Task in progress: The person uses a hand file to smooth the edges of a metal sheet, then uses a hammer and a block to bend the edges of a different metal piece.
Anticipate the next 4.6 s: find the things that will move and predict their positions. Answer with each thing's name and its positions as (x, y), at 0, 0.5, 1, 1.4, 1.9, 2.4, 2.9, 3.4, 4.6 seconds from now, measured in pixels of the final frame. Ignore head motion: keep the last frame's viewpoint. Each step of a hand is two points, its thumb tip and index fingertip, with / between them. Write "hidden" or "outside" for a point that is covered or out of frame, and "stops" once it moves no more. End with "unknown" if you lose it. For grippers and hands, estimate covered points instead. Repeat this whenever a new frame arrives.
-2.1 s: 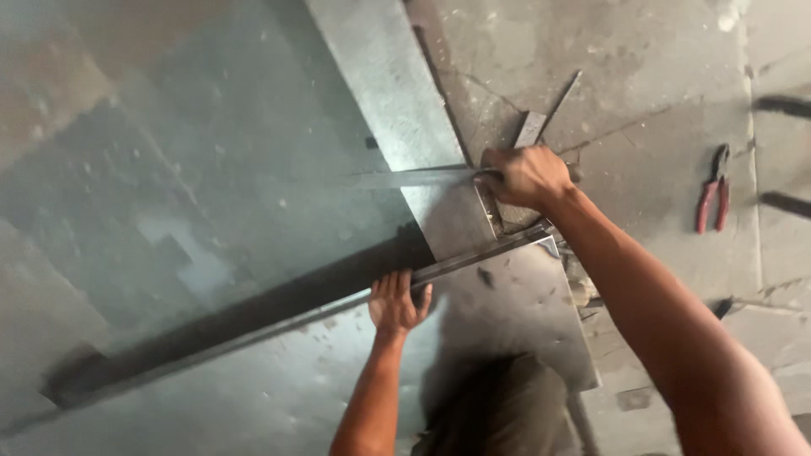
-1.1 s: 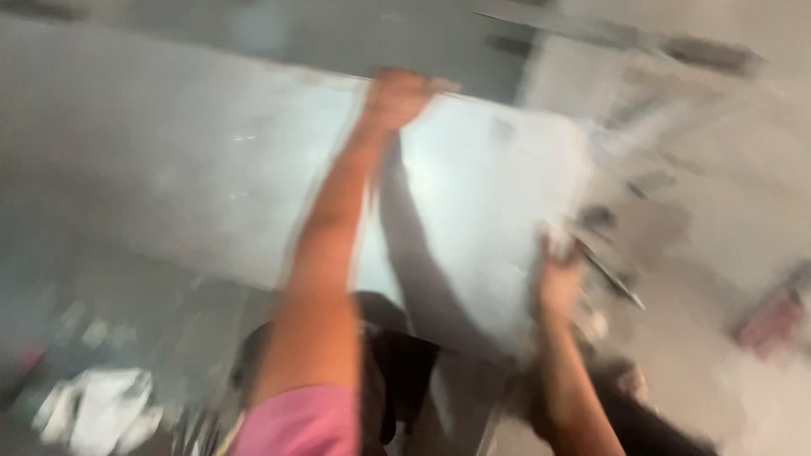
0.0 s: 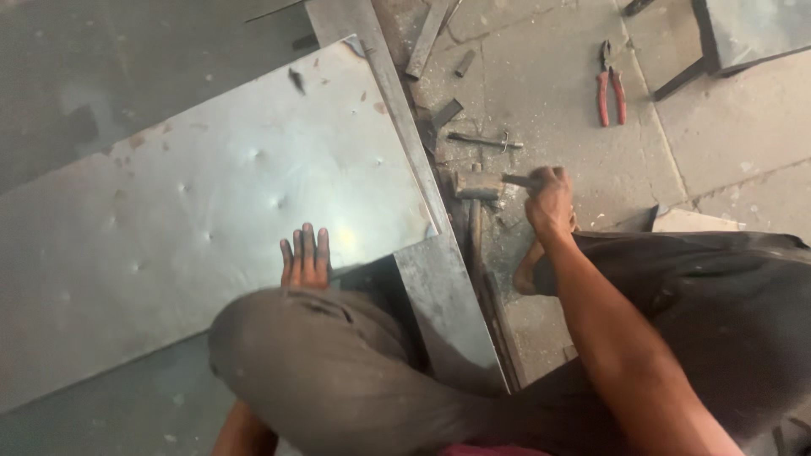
long sheet metal panel: (209, 228) (181, 271) (231, 205) (241, 190) (235, 191) (194, 228) (178, 239) (186, 230) (192, 246)
wooden mallet: (478, 196) (478, 196) (478, 196) (478, 196) (478, 196) (479, 191) (503, 106) (660, 186) (504, 65)
small dark steel block: (517, 181) (443, 237) stops
small dark steel block: (465, 62) (465, 62) (465, 62) (459, 57) (365, 52) stops
left hand: (327, 268)/(316, 232) (342, 291)/(319, 252) (333, 265)/(321, 239) (330, 264)/(316, 244) (331, 256)/(318, 233) (317, 160)/(294, 139) (317, 146)/(288, 126) (316, 145)/(286, 124) (319, 152)/(295, 137)
right hand: (533, 190)/(529, 179) (453, 256)/(444, 228) (475, 87)/(485, 63) (463, 56)/(462, 46) (373, 46)/(359, 5) (462, 244)/(497, 225) (464, 205)/(472, 198) (492, 182)/(505, 176) (543, 161)/(568, 151)

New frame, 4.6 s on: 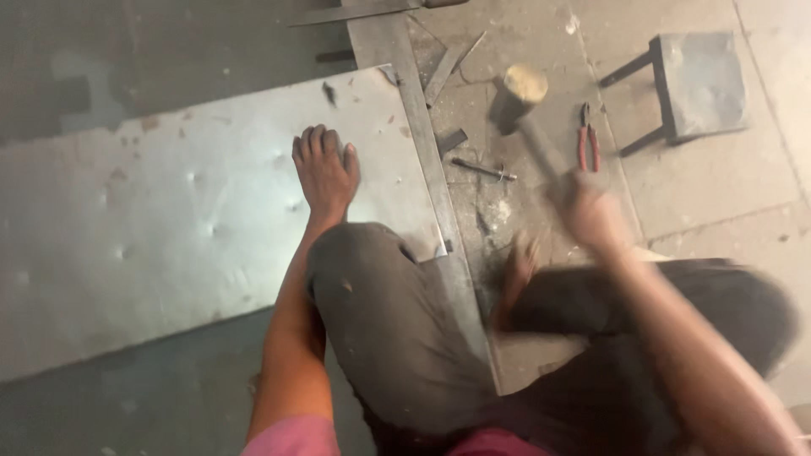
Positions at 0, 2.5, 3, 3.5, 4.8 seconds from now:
long sheet metal panel: (209, 222) outside (58, 138) (184, 191) (137, 197)
wooden mallet: (523, 111) hidden hidden hidden (545, 237)
right hand: (550, 193)/(569, 189) (403, 235)/(404, 229) (300, 184)/(295, 206) (307, 169)/(298, 190) (456, 226)/(451, 200)

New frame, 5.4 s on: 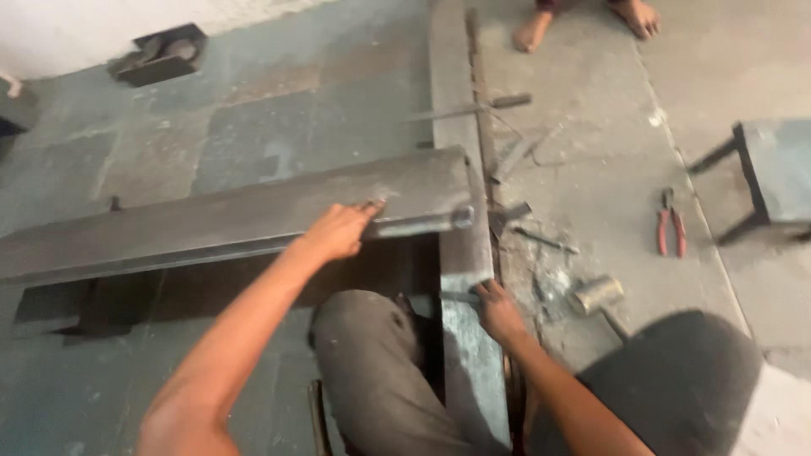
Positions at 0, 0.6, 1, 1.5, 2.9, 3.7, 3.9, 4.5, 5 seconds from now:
long sheet metal panel: (241, 228) (278, 236) (314, 237) (322, 224) (355, 229) (317, 224) (311, 224) stops
wooden mallet: (599, 301) (599, 301) (599, 301) (599, 301) (595, 304) (523, 230) (597, 155) (604, 117) (571, 135)
small dark steel block: (459, 298) (481, 289) (485, 296) (474, 285) stops
left hand: (349, 239)/(375, 195) (384, 274)/(399, 246) (411, 303)/(403, 269) (409, 308)/(401, 269) (459, 165)/(455, 149) (409, 201)/(392, 180) stops
right hand: (473, 305)/(471, 291) (481, 299)/(487, 288) (488, 302)/(486, 289) (485, 181)/(493, 163) (594, 323)/(602, 319) (505, 261)/(516, 270) (541, 237)/(555, 248) (548, 201)/(559, 204) (506, 219)/(522, 222)

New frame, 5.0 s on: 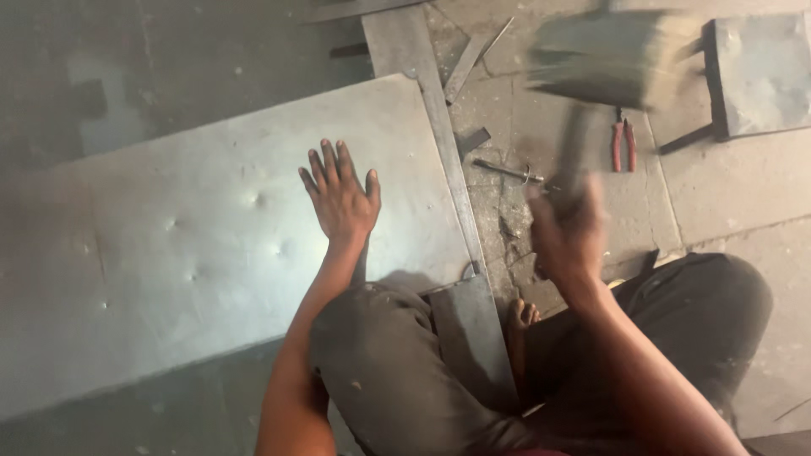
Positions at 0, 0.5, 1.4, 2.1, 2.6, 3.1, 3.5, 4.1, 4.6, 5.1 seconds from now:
long sheet metal panel: (228, 241) (236, 249) (187, 252) (129, 212) (169, 212) (227, 208) (153, 263) (194, 262) (247, 237) (291, 222)
flat hand file with dark handle: (367, 6) (367, 6) (367, 6) (367, 6) (367, 6) (367, 6) (367, 6) (367, 6) (367, 6) (405, 7)
wooden mallet: (602, 76) (570, 193) (562, 218) stops
small dark steel block: (475, 267) (475, 267) (475, 267) (475, 267) (475, 267) (488, 252) (495, 155) (485, 158) (497, 184) (522, 210)
left hand: (372, 174)/(338, 145) (369, 189)/(341, 165) (196, 327)/(217, 313) (62, 266)/(55, 249) (72, 259)/(74, 259) (223, 288)/(221, 287) (273, 306)/(273, 309) (283, 282)/(285, 293) (296, 282)/(281, 305) (396, 91)/(361, 85)
right hand: (527, 205)/(542, 203) (567, 250)/(582, 243) (512, 247)/(511, 226) (459, 269)/(460, 237) (403, 153)/(401, 119) (489, 275)/(485, 254) (482, 172)/(492, 166) (474, 202)/(482, 176) (499, 200)/(505, 194) outside

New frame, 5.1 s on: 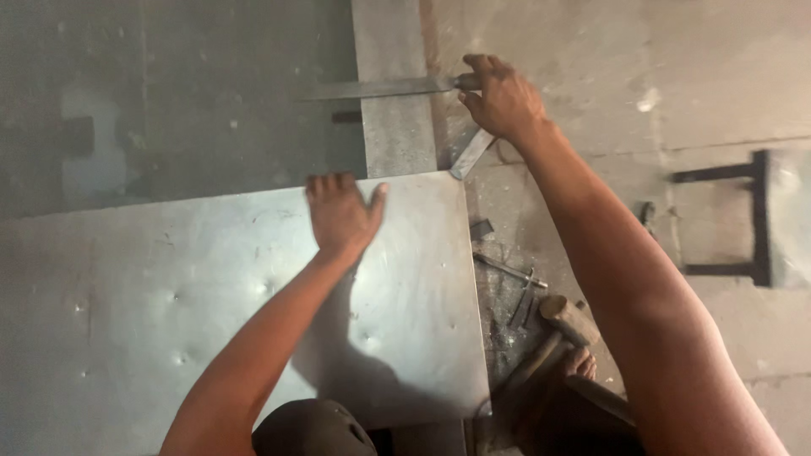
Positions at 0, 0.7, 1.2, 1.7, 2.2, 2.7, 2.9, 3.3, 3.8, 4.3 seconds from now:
long sheet metal panel: (247, 317) (218, 296) (262, 294) stops
flat hand file with dark handle: (412, 86) (477, 130) (448, 132) (482, 199) (464, 164) (461, 166) (437, 107) (440, 119) (449, 122) (449, 127)
left hand: (383, 191)/(346, 176) (385, 171)/(362, 163) (430, 84)/(402, 44) (474, 137)/(440, 106) (469, 120)/(427, 87) (465, 129)/(425, 98) (424, 65)/(392, 43) (424, 88)/(390, 61) (445, 84)/(411, 60) (436, 98)/(404, 66)
right hand: (465, 94)/(467, 61) (508, 191)/(516, 161) (466, 183)/(475, 150) (506, 269)/(499, 232) (488, 235)/(491, 195) (490, 237)/(491, 198) (461, 175)/(465, 143) (466, 173)/(465, 142) (474, 194)/(478, 166) (471, 190)/(475, 158)

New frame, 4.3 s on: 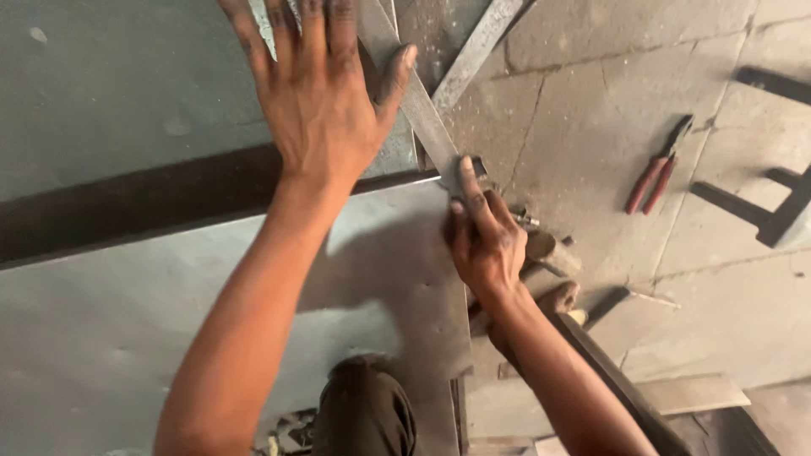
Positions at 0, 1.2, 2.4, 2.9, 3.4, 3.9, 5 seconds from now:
long sheet metal panel: (228, 329) (186, 357) (144, 359) (148, 360) (147, 378) (130, 376) (144, 324)
flat hand file with dark handle: (433, 133) (578, 283) (587, 357) (533, 252) (519, 192) (521, 201) (610, 368)
left hand: (408, 72)/outside (251, 181)/(226, 210) (304, 199)/(295, 226) (306, 201)/(299, 228) (306, 211)/(297, 230) (306, 207)/(298, 228) (311, 194)/(302, 215)
right hand: (464, 213)/(472, 174) (565, 358)/(609, 285) (581, 394)/(563, 312) (520, 301)/(513, 269) (486, 253)/(517, 201) (514, 279)/(550, 202) (597, 413)/(585, 299)

